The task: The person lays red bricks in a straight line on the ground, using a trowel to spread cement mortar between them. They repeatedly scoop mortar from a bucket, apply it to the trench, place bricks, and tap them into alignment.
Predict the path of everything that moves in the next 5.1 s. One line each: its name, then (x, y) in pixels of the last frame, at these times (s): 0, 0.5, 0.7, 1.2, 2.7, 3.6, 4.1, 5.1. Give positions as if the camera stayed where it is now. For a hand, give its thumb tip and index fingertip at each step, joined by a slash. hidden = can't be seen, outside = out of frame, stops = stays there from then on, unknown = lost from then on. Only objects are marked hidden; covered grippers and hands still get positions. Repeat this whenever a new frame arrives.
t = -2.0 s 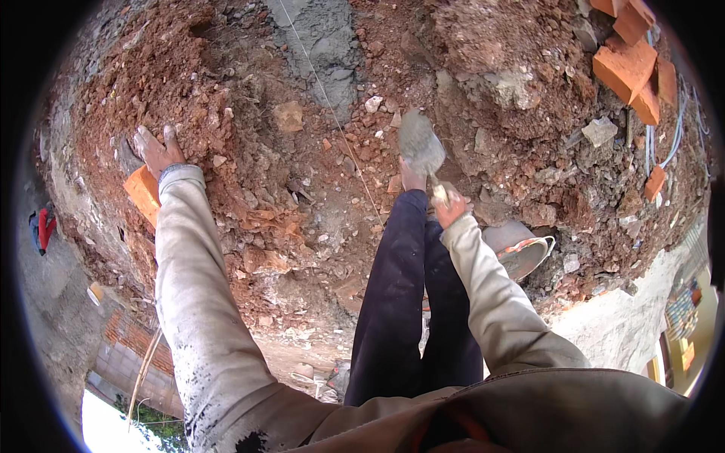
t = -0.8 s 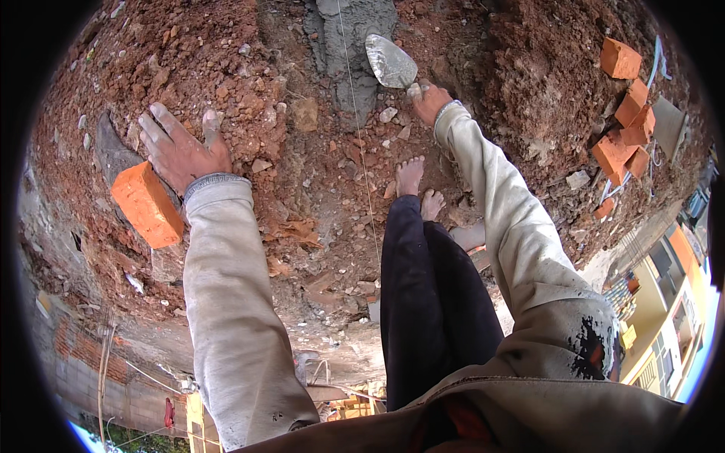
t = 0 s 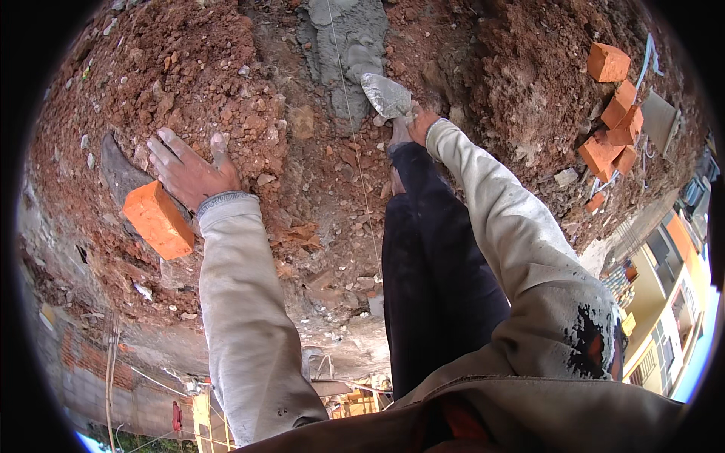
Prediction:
steel trowel with wooden handle: (390, 100) (379, 79) (373, 64) (425, 84) outside outside outside outside
red brick: (159, 220) (159, 220) (159, 220) (159, 220) outside outside outside (314, 2)
white guide string: (355, 142) (355, 142) (355, 142) (355, 142) (314, 6) (324, 2) stops
right hand: (402, 129)/(406, 114) (404, 95)/(410, 87) (386, 86)/(395, 86) (424, 125)/(435, 117) outside outside outside (353, 6)/outside

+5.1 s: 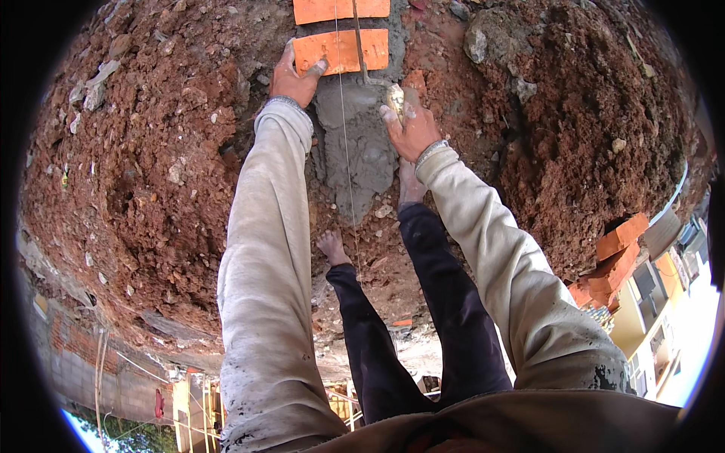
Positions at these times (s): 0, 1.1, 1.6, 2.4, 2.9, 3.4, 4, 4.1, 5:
steel trowel with wooden handle: (367, 66) (359, 58) (359, 58) (362, 71) (357, 80) (360, 69) (360, 69) (355, 69) (380, 110)
red brick: (341, 52) (338, 50) (339, 46) (340, 55) (339, 61) (341, 55) (335, 50) (333, 50) (327, 45)
left hand: (325, 64)/(298, 42) (320, 54)/(299, 42) (322, 47)/(303, 40) (323, 55)/(316, 38) (320, 59)/(309, 40) (325, 56)/(315, 39) (319, 57)/(294, 44) (318, 57)/(295, 42) (308, 55)/(270, 44)
right hand: (386, 111)/(399, 95) (381, 103)/(395, 94) (383, 102)/(394, 93) (383, 112)/(394, 109) (381, 121)/(395, 108) (383, 113)/(397, 106) (378, 113)/(394, 97) (374, 111)/(391, 95) (397, 169)/(406, 150)

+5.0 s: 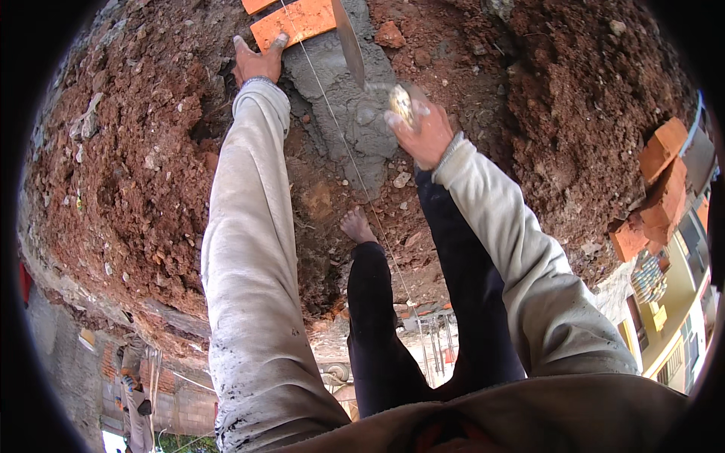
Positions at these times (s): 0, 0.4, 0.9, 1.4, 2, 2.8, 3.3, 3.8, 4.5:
steel trowel with wooden handle: (357, 61) (622, 191) (666, 121) hidden (458, 50) (397, 30) (393, 34) (389, 76) (354, 67)
red brick: (663, 148) (663, 148) (677, 152) (675, 239) (377, 114) (327, 56) stops
white guide string: (355, 164) (355, 164) (355, 164) (355, 164) (355, 164) (341, 114) (342, 108) (358, 170) (358, 170)
left hand: (279, 36)/(243, 38) (367, 185)/(357, 171) (389, 226)/(383, 214) (462, 262)/(454, 222) (303, 103)/(314, 90) (344, 112)/(349, 115) (337, 99)/(339, 104) (304, 68)/(290, 71) (311, 67)/(298, 73)
right hand: (392, 115)/(399, 96) (589, 249)/(604, 235) (652, 119)/(654, 147) (676, 276)/(677, 251) (431, 110)/(443, 96) (371, 41)/(377, 31) (366, 45)/(370, 34) (393, 106)/(401, 95) (378, 103)/(389, 89)

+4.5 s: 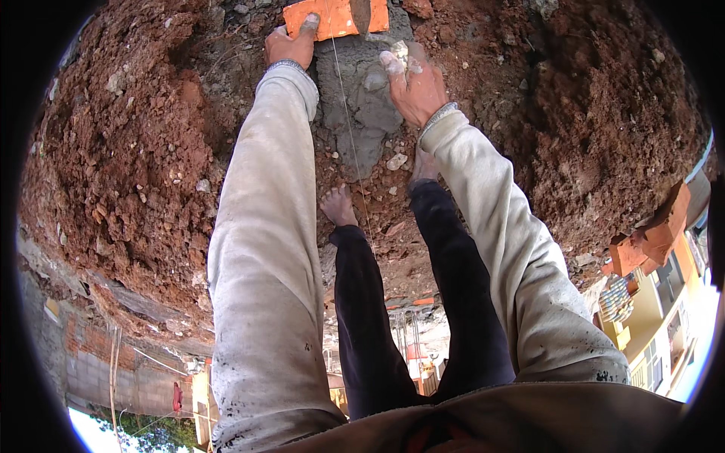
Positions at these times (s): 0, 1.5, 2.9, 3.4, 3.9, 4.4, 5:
steel trowel with wooden handle: (368, 25) (370, 30) (370, 9) outside stops
left hand: (317, 20)/(298, 28) (318, 25)/(302, 26) (309, 18)/(272, 12) outside outside (305, 1)/outside (306, 0)/outside
right hand: (388, 68)/(402, 57) (395, 67)/(405, 61) (394, 47)/(409, 37) (378, 9)/(379, 7) (373, 7)/(376, 5) (377, 1)/(381, 2) (387, 7)/(397, 9)

